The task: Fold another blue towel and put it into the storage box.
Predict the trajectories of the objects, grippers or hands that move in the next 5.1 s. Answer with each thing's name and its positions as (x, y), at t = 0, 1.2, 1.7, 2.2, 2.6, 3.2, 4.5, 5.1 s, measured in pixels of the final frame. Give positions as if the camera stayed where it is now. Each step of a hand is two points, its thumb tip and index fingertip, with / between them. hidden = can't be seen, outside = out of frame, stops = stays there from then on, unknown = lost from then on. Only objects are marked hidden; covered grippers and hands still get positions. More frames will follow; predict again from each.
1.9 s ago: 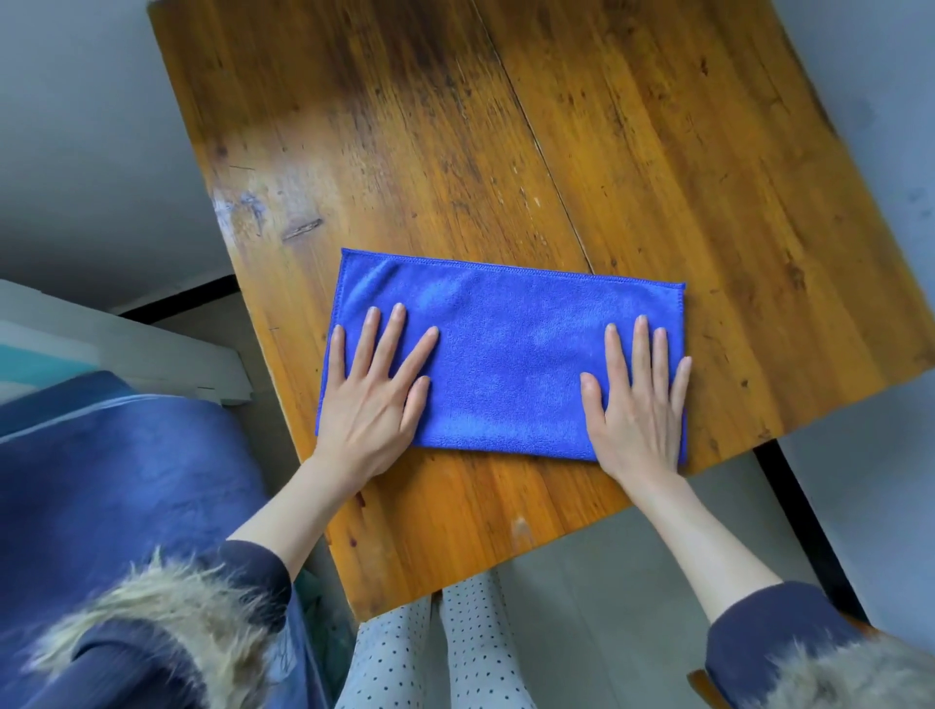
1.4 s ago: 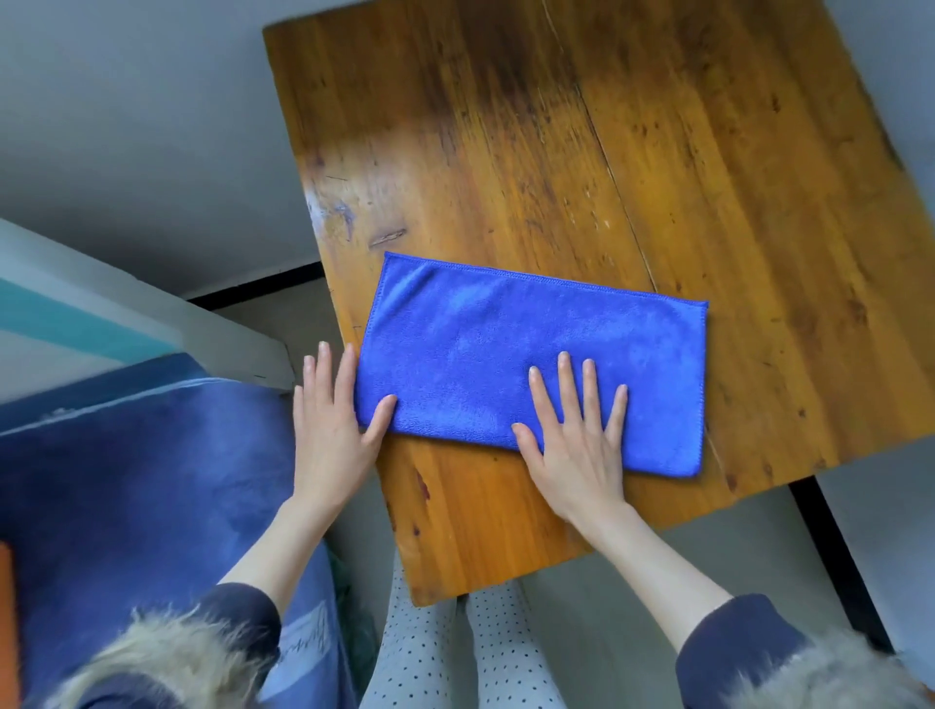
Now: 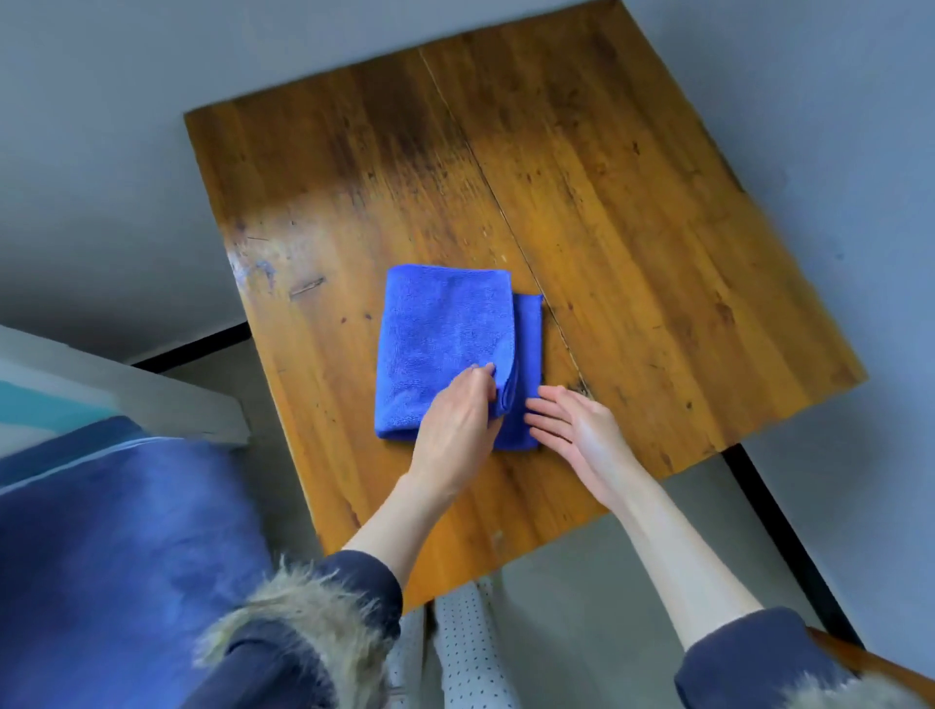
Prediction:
blue towel: (454, 354) (464, 359) (470, 360) (470, 360) (470, 360) (466, 362) (413, 439) outside
left hand: (493, 402)/(489, 390) (477, 437)/(508, 405) (447, 354)/(454, 320) (462, 342)/(452, 298) (456, 379)/(453, 338) (413, 330)/(400, 320) (346, 448)/(330, 430) outside
right hand: (552, 391)/(535, 389) (533, 350)/(526, 348) (518, 341)/(522, 307) (496, 339)/(513, 299) (491, 381)/(506, 338) (514, 346)/(535, 363) (470, 400)/(469, 380) outside

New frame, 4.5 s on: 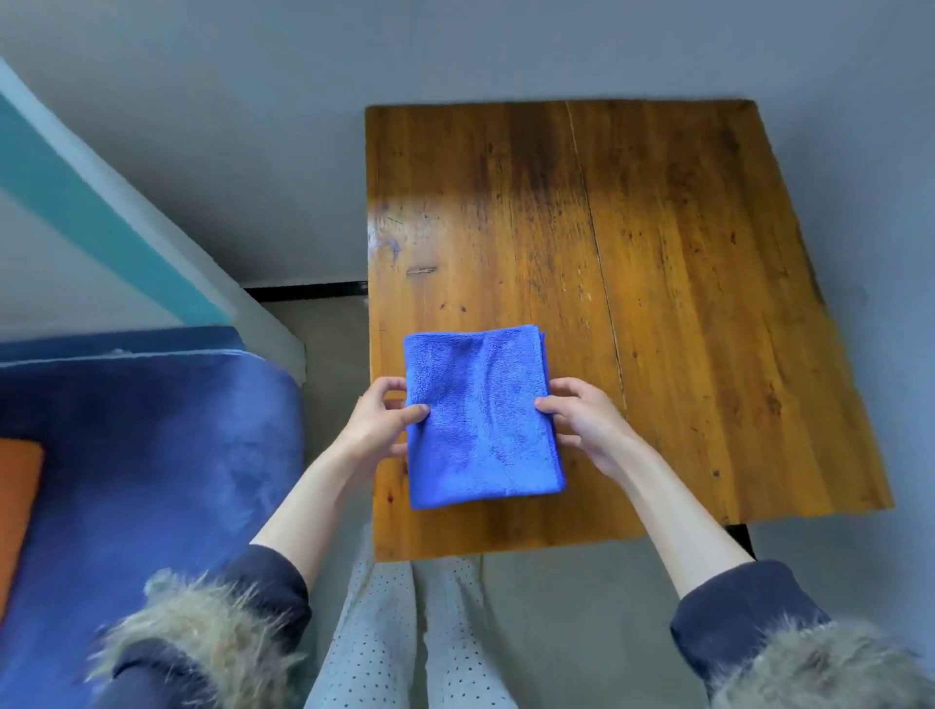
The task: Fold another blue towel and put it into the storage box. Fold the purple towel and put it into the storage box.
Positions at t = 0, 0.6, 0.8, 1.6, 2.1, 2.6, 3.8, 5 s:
blue towel: (481, 417) outside outside outside outside outside outside hidden
left hand: (428, 406)/(418, 388) outside outside outside outside outside outside outside
right hand: (535, 401)/(537, 386) (3, 418)/(12, 398) outside outside outside outside outside outside

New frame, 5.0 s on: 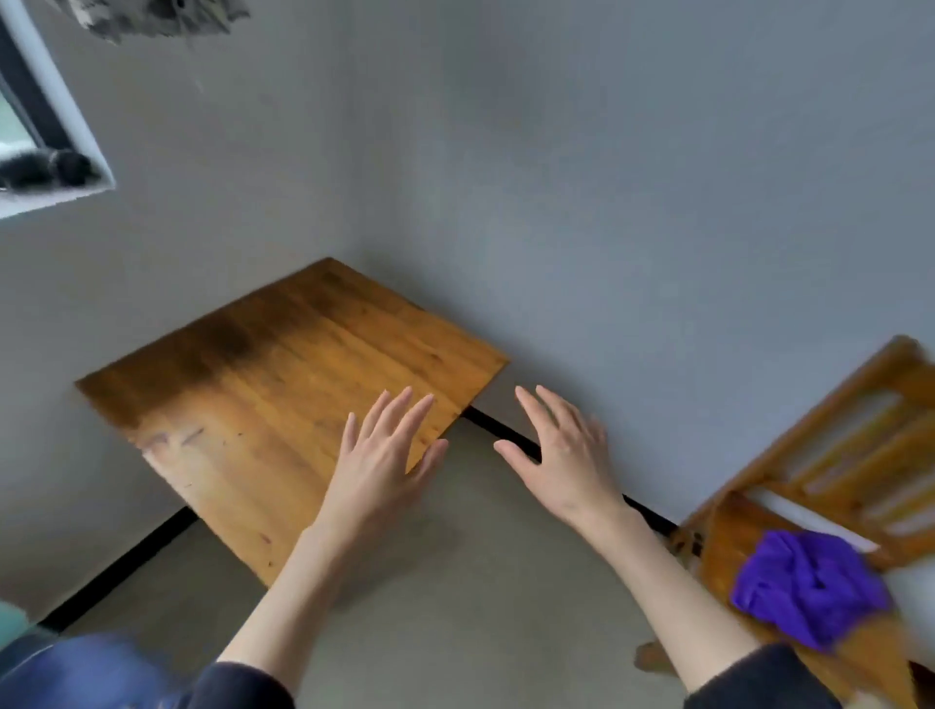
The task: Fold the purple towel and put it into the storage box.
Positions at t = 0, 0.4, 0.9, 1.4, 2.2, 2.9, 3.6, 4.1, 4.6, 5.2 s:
purple towel: (808, 586) (808, 586) (808, 586) (808, 586) (839, 563) outside outside (753, 410) (548, 455) (400, 394)
left hand: (444, 437)/(432, 384) (760, 512)/(745, 462) (857, 554)/(846, 529) (797, 586)/(796, 574) (840, 592)/(834, 589) outside (880, 346)/(901, 339) (664, 354)/(672, 364) (427, 446)/(418, 478) (284, 412)/(282, 415)
right hand: (497, 437)/(519, 381) (828, 530)/(852, 488) (931, 595)/outside (859, 604)/(844, 593) (858, 582)/(859, 581) outside outside (790, 335)/(800, 342) (553, 317)/(570, 321) (424, 290)/(433, 288)

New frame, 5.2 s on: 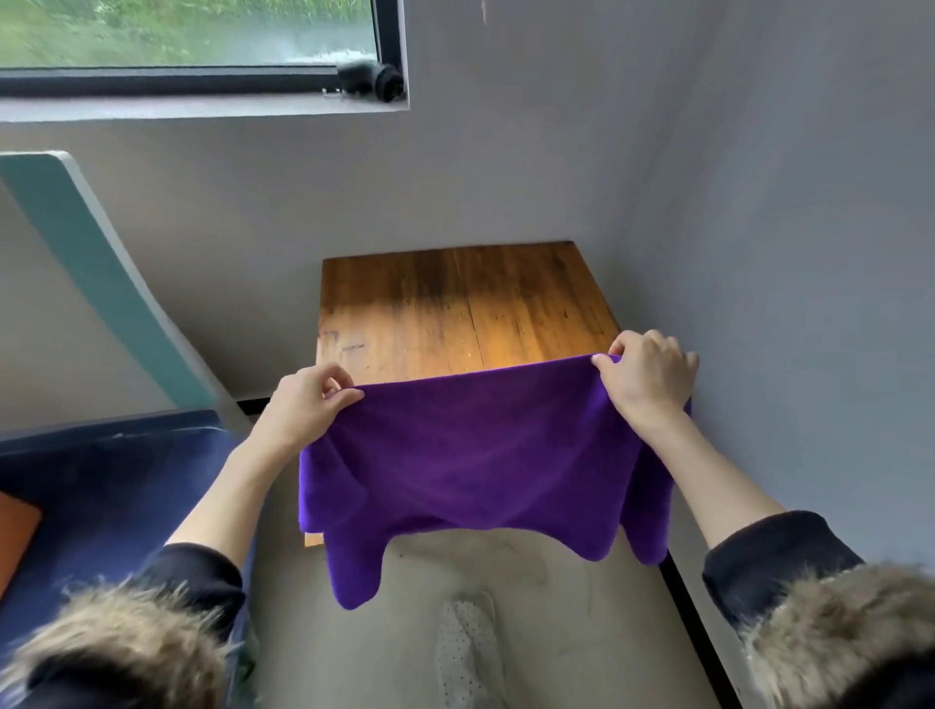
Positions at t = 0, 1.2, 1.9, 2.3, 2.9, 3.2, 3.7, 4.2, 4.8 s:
purple towel: (479, 453) (481, 394) (449, 371) (448, 375) (457, 387) (457, 387) (457, 387) (457, 387) (469, 383)
left hand: (360, 392)/(352, 396) (401, 393)/(388, 375) (329, 335)/(328, 336) (310, 325)/(306, 323) (350, 366)/(350, 348) (359, 401)/(358, 381) (382, 396)/(385, 379) (507, 414)/(517, 393) (549, 384)/(555, 384)
right hand: (600, 345)/(617, 349) (451, 359)/(458, 348) (422, 375)/(437, 360) (421, 374)/(437, 360) (378, 361)/(388, 338) (381, 375)/(389, 351) (428, 386)/(436, 363) (589, 412)/(603, 400) (615, 420)/(622, 423)

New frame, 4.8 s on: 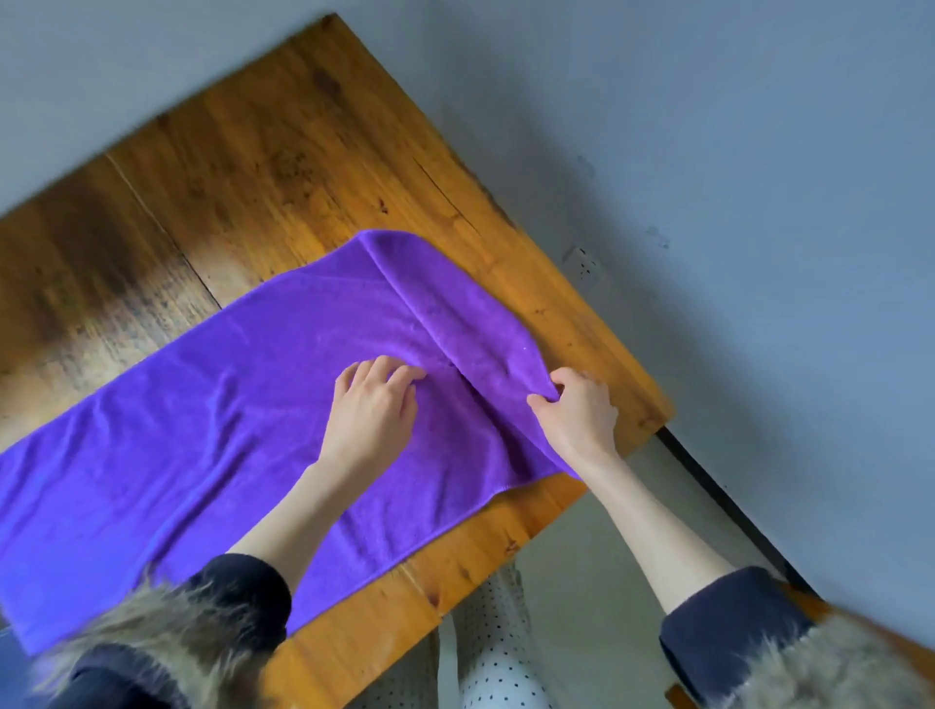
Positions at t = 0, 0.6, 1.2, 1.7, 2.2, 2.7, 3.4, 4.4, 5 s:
purple towel: (278, 439) (314, 436) (407, 405) (424, 395) (455, 341) (377, 425) (221, 542) (332, 436) (327, 448)
left hand: (404, 389)/(416, 374) (516, 337)/(509, 318) (481, 210)/(462, 203) (432, 180)/(420, 181) (426, 39)/(450, 7) (290, 151)/(305, 140) outside (94, 572)/(110, 552) (88, 591)/(81, 584)
right hand: (535, 388)/(545, 377) (574, 351)/(582, 355) (712, 221)/(714, 259) (687, 247)/(720, 285) (782, 155)/(764, 153) (659, 223)/(645, 230) (234, 641)/(231, 649) (376, 611)/(377, 579) (367, 638)/(386, 617)

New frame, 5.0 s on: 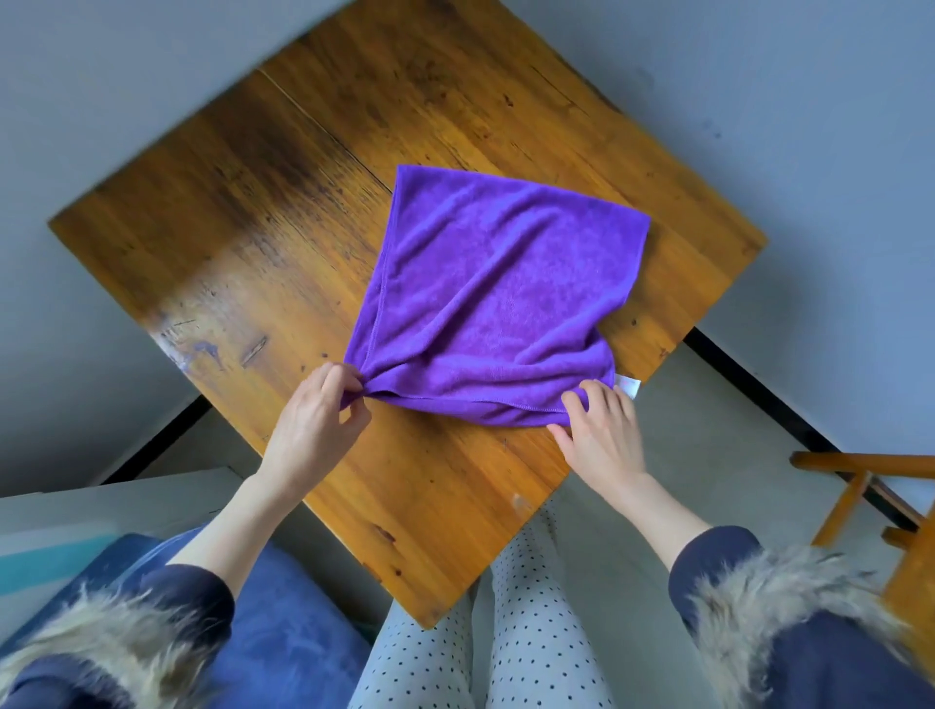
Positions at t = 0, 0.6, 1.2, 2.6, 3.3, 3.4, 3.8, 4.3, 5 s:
purple towel: (497, 300) (507, 289) (516, 306) outside (397, 27) (390, 70) (342, 82) (409, 262) (456, 377)
left hand: (353, 404)/(354, 392) (362, 312)/(369, 306) (350, 308)/(371, 298) unknown
right hand: (564, 437)/(580, 414) (612, 387)/(609, 379) (668, 391)/(646, 385) outside outside outside outside (650, 183)/(643, 176) (593, 279)/(585, 278)

